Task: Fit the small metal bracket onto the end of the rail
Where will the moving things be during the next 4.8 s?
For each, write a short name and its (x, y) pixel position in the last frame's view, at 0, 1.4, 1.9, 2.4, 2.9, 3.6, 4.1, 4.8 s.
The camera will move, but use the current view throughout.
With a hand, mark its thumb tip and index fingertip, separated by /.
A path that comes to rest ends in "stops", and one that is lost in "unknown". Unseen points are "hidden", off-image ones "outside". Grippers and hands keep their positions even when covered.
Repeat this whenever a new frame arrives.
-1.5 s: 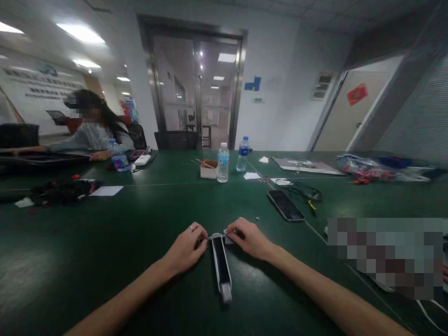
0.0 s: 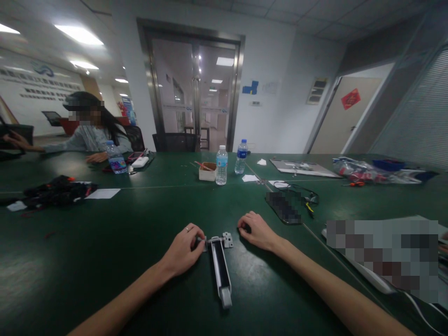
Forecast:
right hand: (242, 230)/(240, 230) (227, 242)/(223, 242) stops

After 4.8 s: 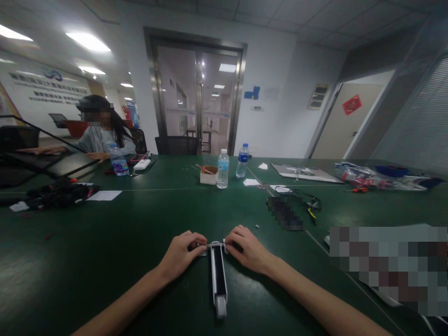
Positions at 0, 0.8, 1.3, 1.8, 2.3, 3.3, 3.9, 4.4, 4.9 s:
small metal nut: (256, 226) (256, 226) (256, 225) (256, 224) (235, 240) (226, 240) stops
right hand: (228, 247)/(226, 246) (227, 246)/(226, 247) (246, 225)/(244, 223) (261, 227)/(255, 225) (238, 241)/(234, 241) (228, 244)/(225, 244) stops

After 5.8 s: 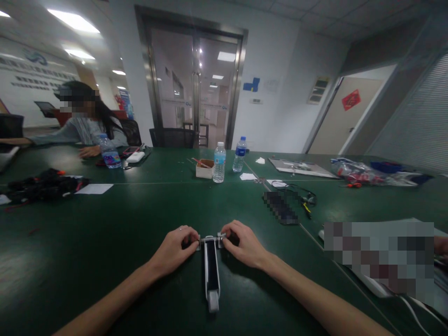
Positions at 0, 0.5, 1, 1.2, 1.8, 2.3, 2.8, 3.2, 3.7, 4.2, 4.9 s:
small metal nut: hidden hidden hidden hidden hidden hidden (241, 228) (240, 231) (209, 238) (199, 234) (199, 238)
left hand: (199, 242)/(200, 243) (198, 242)/(200, 242) (198, 242)/(199, 243) (198, 243)/(199, 242) (199, 242)/(200, 242) (198, 242)/(199, 243) (198, 240)/(200, 240) (197, 237)/(198, 237) (209, 241)/(212, 239) (197, 235)/(200, 235) (198, 244)/(198, 243)
right hand: (225, 239)/(222, 238) (224, 242)/(222, 239) (224, 242)/(223, 240) (223, 240)/(222, 241) (223, 239)/(221, 240) (223, 240)/(221, 242) (242, 233)/(240, 227) (244, 233)/(240, 233) (212, 242)/(206, 240) (223, 234)/(218, 228) (223, 240)/(220, 239)

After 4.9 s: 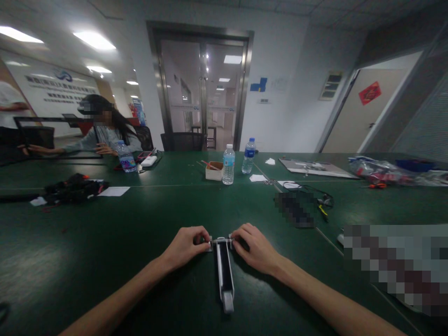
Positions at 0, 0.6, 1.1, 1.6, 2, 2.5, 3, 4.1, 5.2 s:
metal rail with end brackets: (225, 270) (224, 270) (224, 270) (224, 270) (223, 270) (223, 270) (224, 269) (223, 268) (250, 196)
left hand: (210, 245)/(210, 244) (211, 243)/(210, 241) (211, 245)/(210, 241) (211, 244)/(212, 239) (210, 244)/(212, 237) (212, 244)/(215, 235) (210, 244)/(214, 234) (209, 245)/(213, 236) (204, 237)/(208, 229)
right hand: (235, 242)/(231, 241) (235, 242)/(231, 242) (235, 243)/(231, 242) (235, 243)/(231, 243) (236, 243)/(232, 243) (236, 243)/(231, 243) (235, 243)/(231, 243) (232, 241)/(231, 235) (251, 197)/(245, 189)

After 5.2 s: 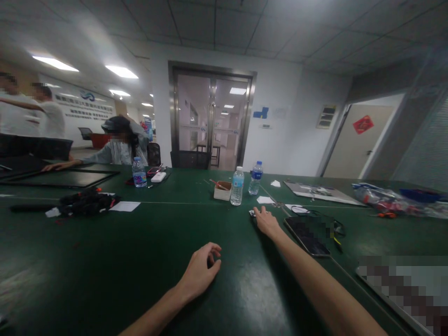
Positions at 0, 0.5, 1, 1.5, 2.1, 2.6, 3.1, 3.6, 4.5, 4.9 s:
metal rail with end brackets: (260, 217) (267, 210) (267, 212) stops
right hand: (261, 219)/(255, 211) (263, 210)/(259, 204) (264, 209)/(260, 207) (264, 210)/(260, 206) (264, 210)/(260, 207) stops

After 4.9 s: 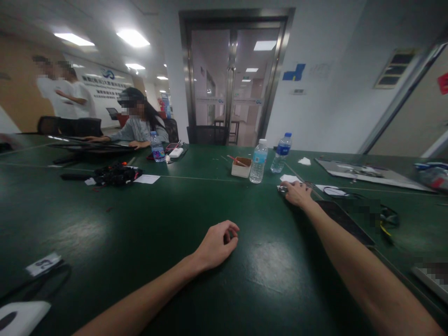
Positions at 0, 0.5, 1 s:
right hand: (287, 193)/(282, 185) (285, 192)/(281, 185) (287, 190)/(297, 188)

